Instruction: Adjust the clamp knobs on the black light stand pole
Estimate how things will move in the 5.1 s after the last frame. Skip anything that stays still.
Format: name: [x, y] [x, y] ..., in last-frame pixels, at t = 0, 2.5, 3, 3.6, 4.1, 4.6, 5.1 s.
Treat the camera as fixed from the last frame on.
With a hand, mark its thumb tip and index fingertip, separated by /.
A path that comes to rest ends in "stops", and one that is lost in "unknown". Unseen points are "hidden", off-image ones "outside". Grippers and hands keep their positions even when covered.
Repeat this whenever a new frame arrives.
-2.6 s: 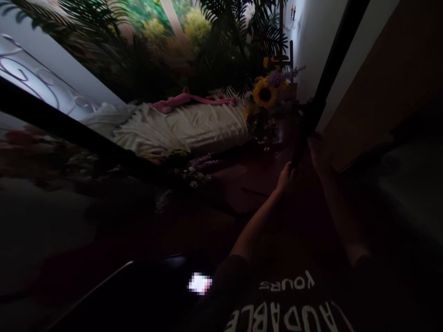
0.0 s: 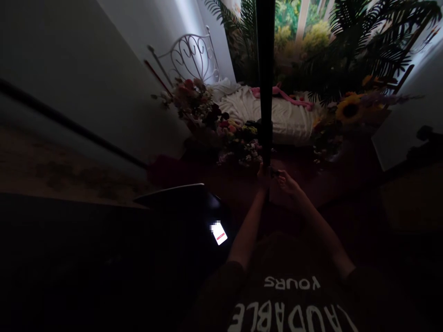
black light stand pole: [408, 160] [408, 160] [408, 160] [408, 160] [408, 160] outside outside
black light stand pole: [266, 97] [268, 103] [269, 105] [268, 108] [260, 103] stops
left hand: [268, 165]/[268, 165] [273, 166]/[269, 165] [273, 166]/[271, 165] [273, 166]/[270, 165] [287, 198]/[282, 190] [359, 193]/[359, 184] [357, 194]/[356, 189]
right hand: [278, 171]/[277, 173] [278, 186]/[278, 175] [276, 177]/[278, 168] [280, 171]/[277, 177] [322, 200]/[320, 201] [358, 201]/[358, 203] [362, 198]/[359, 200]

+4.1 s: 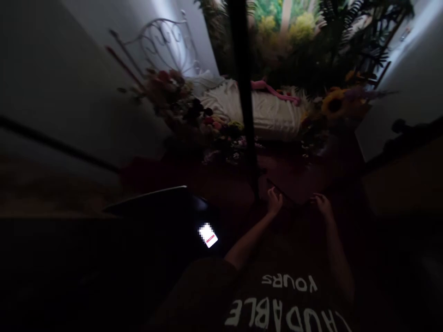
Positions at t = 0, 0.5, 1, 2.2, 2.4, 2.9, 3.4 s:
black light stand pole: [395, 149] [419, 137] [419, 135] [425, 135] stops
left hand: [280, 195]/[275, 188] [349, 190]/[349, 180] stops
right hand: [314, 197]/[312, 197] [348, 197]/[347, 199] [351, 194]/[348, 196] [381, 146]/[413, 124] [384, 146]/[403, 125] [349, 171]/[360, 158] [349, 190]/[355, 177]

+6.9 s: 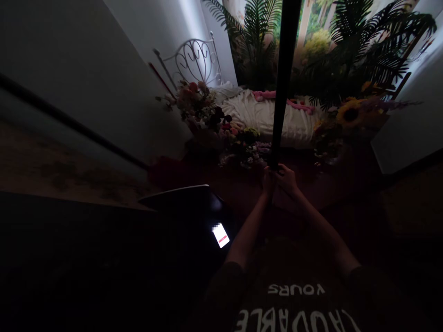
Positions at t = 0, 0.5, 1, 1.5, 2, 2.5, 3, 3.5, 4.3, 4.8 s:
black light stand pole: [408, 168] [408, 168] [408, 168] [408, 168] [408, 168] [408, 168] [408, 168] [408, 168] outside outside
black light stand pole: [281, 97] [283, 102] [280, 105] [280, 109] [280, 108] [280, 109] [280, 109] [283, 106] stops
right hand: [272, 171]/[273, 167] [275, 140]/[275, 135] [285, 164]/[284, 160] [284, 172]/[286, 170] [284, 172]/[283, 176] [283, 174]/[281, 178] [286, 173]/[280, 179] [323, 206]/[321, 212] [368, 203]/[363, 204] [368, 208]/[366, 207]

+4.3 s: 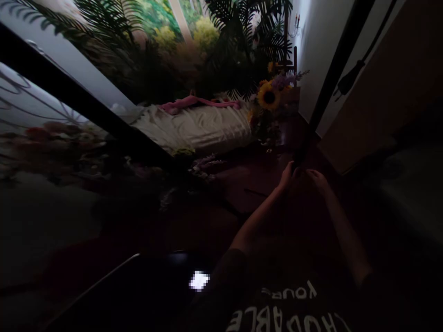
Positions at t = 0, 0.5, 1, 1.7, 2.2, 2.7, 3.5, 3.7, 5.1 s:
black light stand pole: [325, 97] [323, 100] [323, 99] [329, 90] [326, 95] [324, 97] [322, 100] [322, 100] [320, 112]
left hand: [299, 167]/[297, 162] [298, 168]/[297, 163] [298, 168]/[297, 162] [299, 167]/[298, 161] [298, 168]/[297, 161] [298, 168]/[298, 162] [298, 168]/[298, 162] [298, 168]/[298, 162] [245, 191]/[248, 191]
right hand: [306, 170]/[305, 172] [308, 174]/[307, 174] [300, 165]/[301, 160] [308, 134]/[309, 123] [307, 136]/[308, 126] [309, 160]/[309, 155] [304, 171]/[304, 173] [309, 170]/[306, 173] [307, 183]/[303, 182]

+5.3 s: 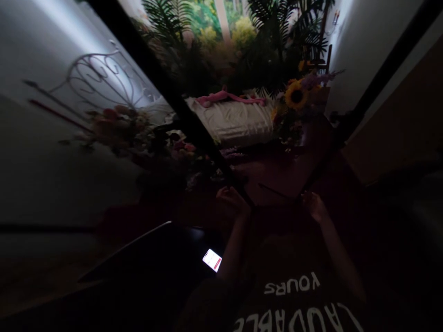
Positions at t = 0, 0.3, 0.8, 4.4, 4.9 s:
black light stand pole: [180, 106] [191, 111] [195, 108] [193, 120] [193, 117]
left hand: [228, 186]/[225, 184] [231, 172]/[235, 175] [235, 173]/[237, 172] unknown
right hand: [310, 193]/[307, 191] [271, 192]/[267, 194] [246, 175]/[254, 179] [249, 178]/[249, 178] [258, 190]/[260, 194]

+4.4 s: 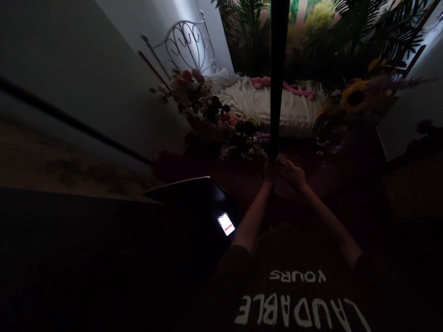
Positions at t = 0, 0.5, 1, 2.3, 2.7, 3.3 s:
black light stand pole: [412, 155] [412, 155] [412, 155] outside outside outside
right hand: [284, 165]/[283, 166] [289, 179]/[288, 184] [351, 197]/[341, 197] [412, 160]/[427, 145] [407, 139]/[419, 123] [368, 166]/[372, 156]

